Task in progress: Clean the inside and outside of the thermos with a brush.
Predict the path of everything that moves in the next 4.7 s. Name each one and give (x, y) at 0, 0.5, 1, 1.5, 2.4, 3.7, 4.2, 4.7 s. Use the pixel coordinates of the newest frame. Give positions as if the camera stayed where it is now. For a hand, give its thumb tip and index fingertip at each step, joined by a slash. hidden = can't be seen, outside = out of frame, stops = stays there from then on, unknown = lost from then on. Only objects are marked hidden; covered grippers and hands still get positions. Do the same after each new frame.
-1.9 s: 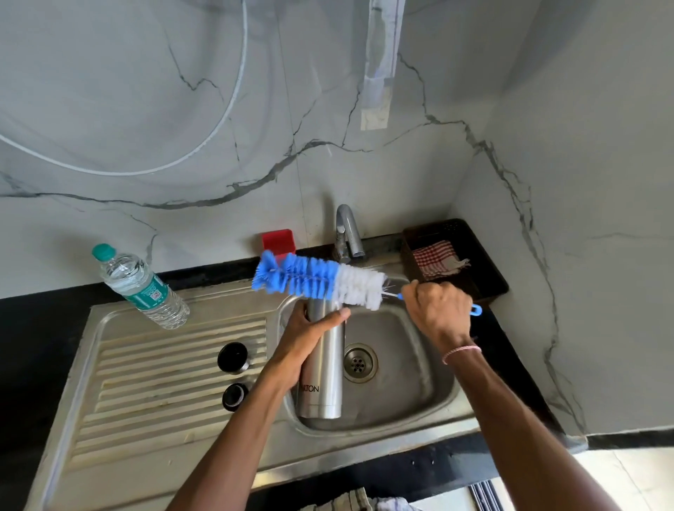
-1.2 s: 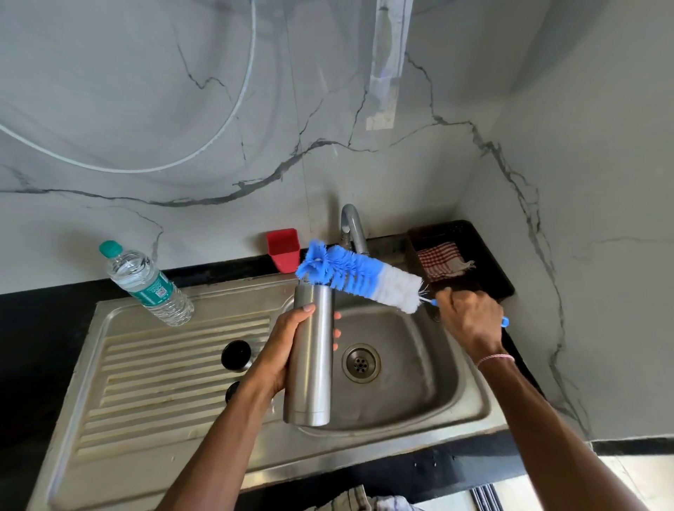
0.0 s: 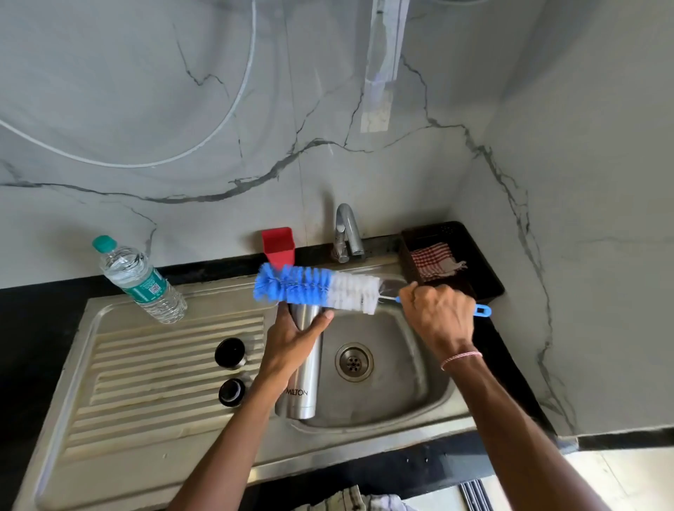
stainless steel thermos: (302, 353) (302, 350) (279, 334) (259, 339) (243, 319) (254, 333) (253, 345) (254, 348)
blue and white bottle brush: (369, 294) (372, 295) (377, 280) (310, 208) (276, 191) (288, 178) (316, 157) (333, 233)
left hand: (331, 311)/(307, 295) (320, 315)/(295, 308) (286, 301)/(280, 296) (262, 304)/(259, 299) (241, 288)/(240, 286) (253, 302)/(250, 300) (252, 312)/(248, 305) (237, 308)/(255, 319)
right hand: (418, 289)/(430, 315) (420, 291)/(431, 316) (409, 284)/(411, 314) (333, 192)/(334, 198) (284, 165)/(283, 178) (310, 159)/(304, 164) (336, 143)/(338, 133) (357, 246)/(363, 240)

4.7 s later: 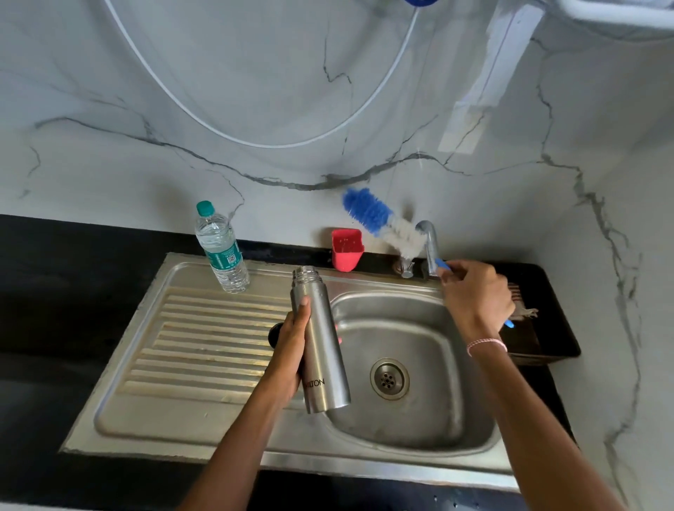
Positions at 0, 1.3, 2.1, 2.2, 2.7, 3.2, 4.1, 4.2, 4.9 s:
stainless steel thermos: (318, 340) (362, 329) (358, 309) (354, 311) (352, 311) (355, 316) (371, 325) (365, 323) (352, 312)
blue and white bottle brush: (419, 249) (436, 310) (446, 363) (449, 374) (438, 377) (442, 379) (448, 302) (441, 325) (437, 372)
left hand: (314, 299)/(321, 312) (356, 294)/(374, 319) (357, 290)/(370, 309) (347, 285)/(366, 309) (343, 289)/(366, 314) (345, 292)/(369, 324) (372, 293)/(381, 318) (363, 294)/(376, 320) (344, 295)/(366, 311)
right hand: (442, 268)/(448, 263) (481, 320)/(483, 342) (499, 365)/(504, 393) (503, 371)/(514, 405) (495, 372)/(496, 397) (503, 380)/(504, 406) (501, 315)/(500, 338) (498, 334)/(499, 363) (499, 367)/(505, 409)

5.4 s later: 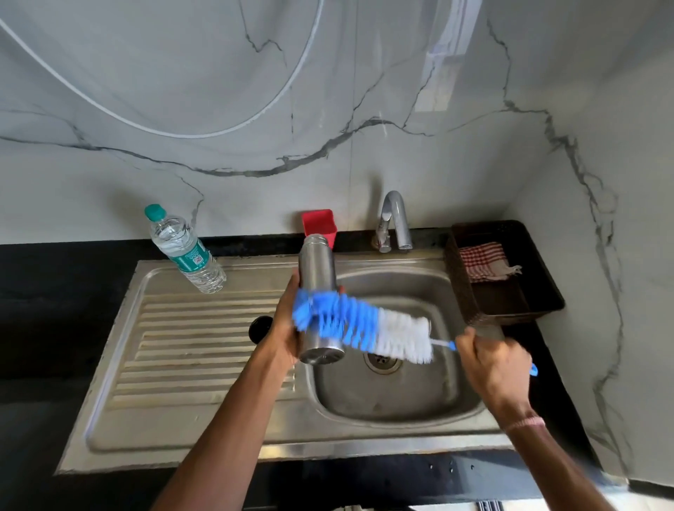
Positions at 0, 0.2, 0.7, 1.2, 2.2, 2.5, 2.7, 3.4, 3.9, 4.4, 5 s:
stainless steel thermos: (319, 296) (326, 307) (321, 297) (322, 295) (328, 307) (336, 312) (334, 309) (323, 297) (324, 299) (334, 303) (333, 295)
blue and white bottle brush: (414, 338) (419, 312) (423, 342) (431, 358) (425, 319) (428, 302) (426, 302) (436, 359) (432, 356) (431, 333) (435, 354)
left hand: (301, 276)/(335, 295) (320, 278)/(340, 300) (306, 277)/(338, 300) (308, 270)/(335, 296) (311, 275)/(339, 298) (319, 277)/(345, 300) (318, 274)/(346, 297) (311, 267)/(343, 299) (307, 271)/(346, 299) (323, 270)/(355, 296) (315, 269)/(356, 299)
right hand: (469, 329)/(479, 365) (474, 307)/(479, 339) (484, 330)/(489, 369) (495, 344)/(504, 386) (481, 314)/(488, 345) (484, 302)/(488, 328) (483, 303)/(487, 333) (499, 350)/(504, 390) (497, 350)/(498, 389) (492, 332)/(492, 366) (495, 350)/(499, 383)

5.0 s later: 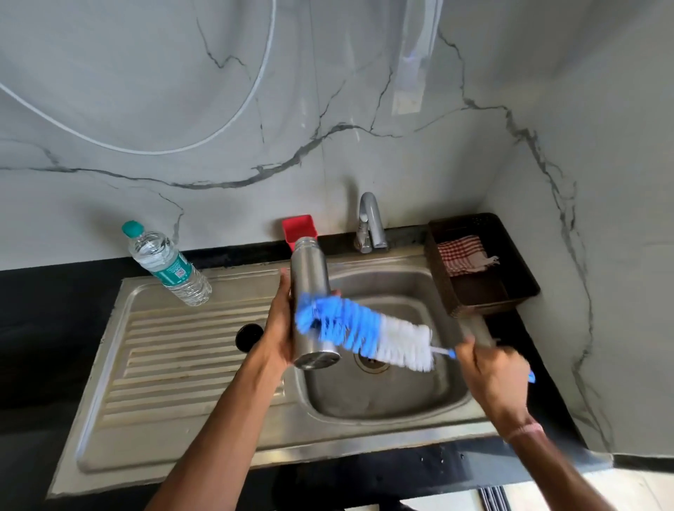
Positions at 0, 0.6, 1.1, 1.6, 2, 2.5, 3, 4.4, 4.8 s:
stainless steel thermos: (312, 297) (310, 302) (323, 312) (330, 314) (337, 310) (341, 315) (332, 316) (306, 274) (310, 277)
blue and white bottle brush: (415, 347) (415, 356) (413, 306) (425, 298) (436, 283) (436, 300) (428, 322) (436, 332) (436, 325)
left hand: (292, 273)/(335, 299) (292, 276)/(324, 302) (317, 277)/(338, 303) (309, 285)/(340, 300) (320, 269)/(352, 297) (332, 274)/(356, 298) (316, 274)/(344, 299) (287, 239)/(308, 260) (295, 245)/(312, 262)
right hand: (471, 338)/(478, 370) (475, 342)/(487, 383) (473, 303)/(480, 335) (483, 299)/(485, 331) (497, 287)/(496, 315) (499, 304)/(499, 336) (491, 320)/(490, 357) (476, 304)/(505, 333) (473, 298)/(495, 324)

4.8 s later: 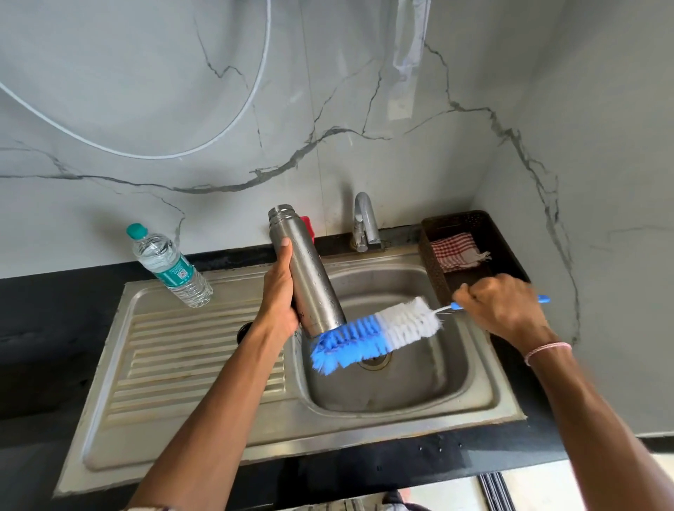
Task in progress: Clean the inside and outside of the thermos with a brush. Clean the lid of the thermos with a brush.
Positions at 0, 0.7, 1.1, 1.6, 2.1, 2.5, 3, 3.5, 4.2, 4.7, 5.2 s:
stainless steel thermos: (307, 272) (313, 276) (309, 271) (292, 277) (287, 280) (300, 289) (287, 321) (262, 300) (247, 300) (248, 297) (323, 309)
blue and white bottle brush: (429, 315) (408, 318) (412, 319) (442, 312) (454, 323) (436, 333) (410, 302) (340, 190) (297, 195) stops
left hand: (293, 241)/(309, 258) (302, 244)/(311, 258) (294, 239)/(308, 256) (277, 244)/(293, 262) (268, 248)/(288, 265) (290, 258)/(302, 272) (282, 291)/(290, 293) (258, 278)/(263, 270) (246, 282)/(249, 272) (246, 275)/(251, 266) (321, 306)/(314, 288)
right hand: (463, 288)/(484, 311) (440, 287)/(457, 303) (441, 289)/(459, 304) (475, 287)/(493, 312) (493, 313)/(505, 334) (470, 325)/(484, 348) (437, 299)/(440, 330) (356, 177)/(349, 183) (296, 185)/(296, 198) (251, 198)/(252, 190) (311, 326)/(328, 282)

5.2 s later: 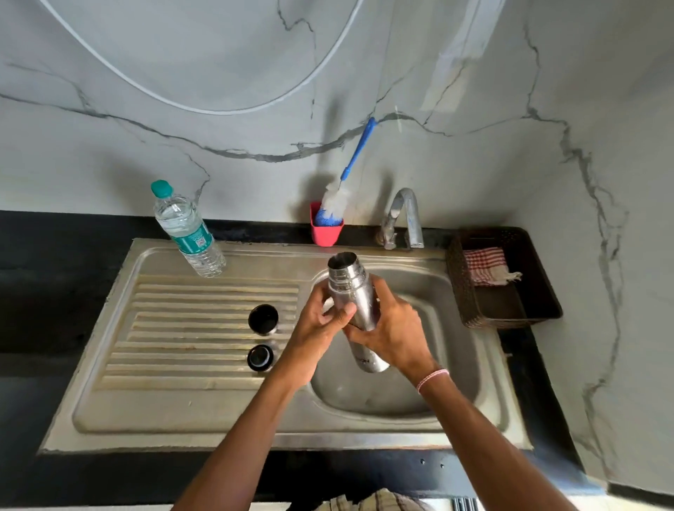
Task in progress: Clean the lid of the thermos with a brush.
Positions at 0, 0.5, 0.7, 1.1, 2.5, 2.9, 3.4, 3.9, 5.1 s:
stainless steel thermos: (357, 311) (401, 349) (407, 349) (407, 334) (390, 287) (400, 295) (396, 361) (305, 311) (177, 311)
left hand: (358, 308)/(348, 285) (308, 398)/(292, 362) (303, 398)/(288, 362) (303, 393)/(288, 361) (304, 396)/(287, 362) (304, 395)/(287, 361) (309, 394)/(291, 358) (303, 328)/(280, 285) (192, 346)/(179, 320)
right hand: (342, 327)/(364, 282) (391, 372)/(390, 321) (394, 372)/(384, 321) (390, 348)/(379, 315) (363, 306)/(368, 295) (375, 314)/(376, 301) (364, 366)/(384, 347) (277, 284)/(286, 298) (176, 334)/(178, 285)

